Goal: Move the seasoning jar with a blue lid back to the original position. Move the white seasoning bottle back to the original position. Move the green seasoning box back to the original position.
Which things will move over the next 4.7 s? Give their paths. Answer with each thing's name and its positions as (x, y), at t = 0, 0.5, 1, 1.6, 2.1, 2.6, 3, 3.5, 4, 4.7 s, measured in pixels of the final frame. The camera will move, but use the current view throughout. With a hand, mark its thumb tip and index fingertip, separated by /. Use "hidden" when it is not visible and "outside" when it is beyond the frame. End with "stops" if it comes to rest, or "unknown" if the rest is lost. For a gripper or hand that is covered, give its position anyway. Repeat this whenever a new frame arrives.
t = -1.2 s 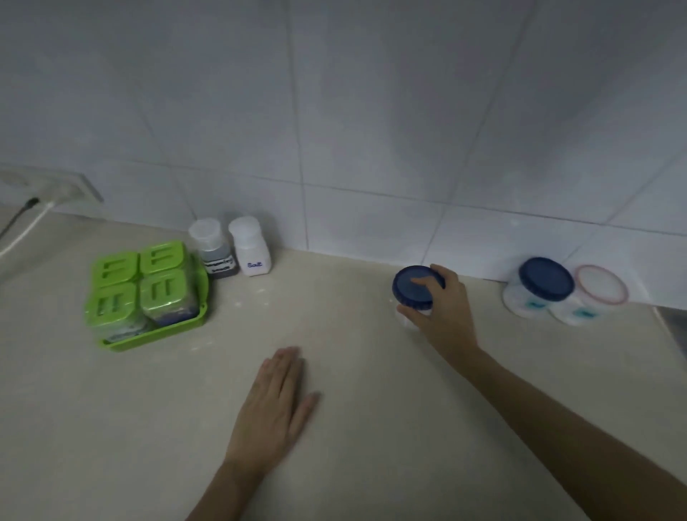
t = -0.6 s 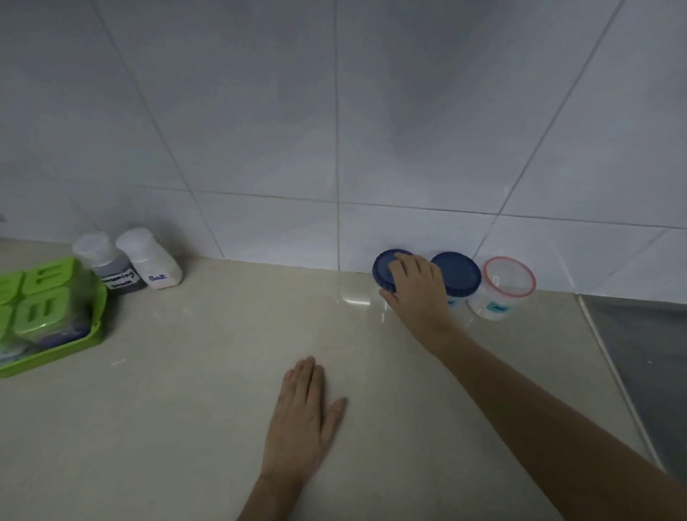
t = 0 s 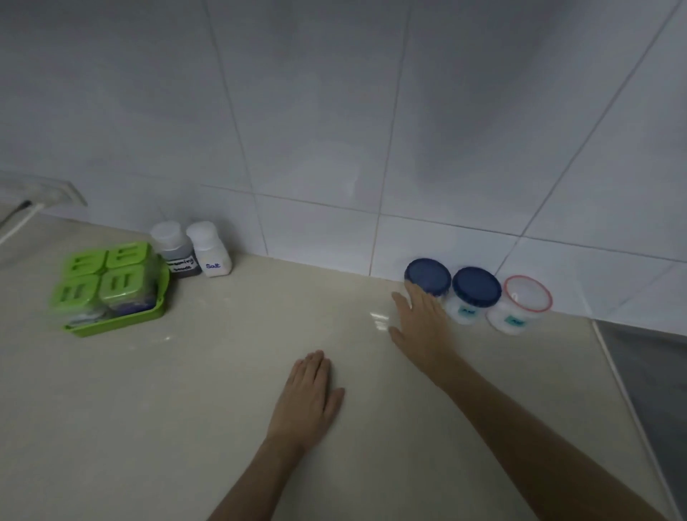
white salt bottle: (209, 249) (209, 249) (203, 253) (324, 261) (384, 270) (387, 272) (393, 272) stops
labeled bottle of dark seasoning: (176, 250) (176, 250) (175, 247) (266, 268) (353, 263) (359, 266) stops
green four-compartment seasoning box: (112, 288) (112, 288) (112, 288) (112, 288) (112, 288) (112, 288) (112, 288) (112, 288) (161, 285) (298, 281)
left hand: (339, 393)/(324, 377) (193, 375)/(195, 351) (165, 249)/(165, 217) (259, 257)/(267, 234) (349, 254)/(356, 229) (354, 258)/(363, 238) (233, 338)/(242, 323) (42, 290)/(29, 290) (119, 287)/(127, 295) (266, 278)/(255, 271)
right hand: (397, 344)/(401, 308) (258, 328)/(263, 298) (192, 246)/(183, 218) (313, 256)/(315, 230) (381, 266)/(378, 242) (394, 286)/(393, 260) (314, 319)/(316, 311) (138, 289)/(167, 281) (183, 290)/(188, 294) (320, 292)/(319, 298)

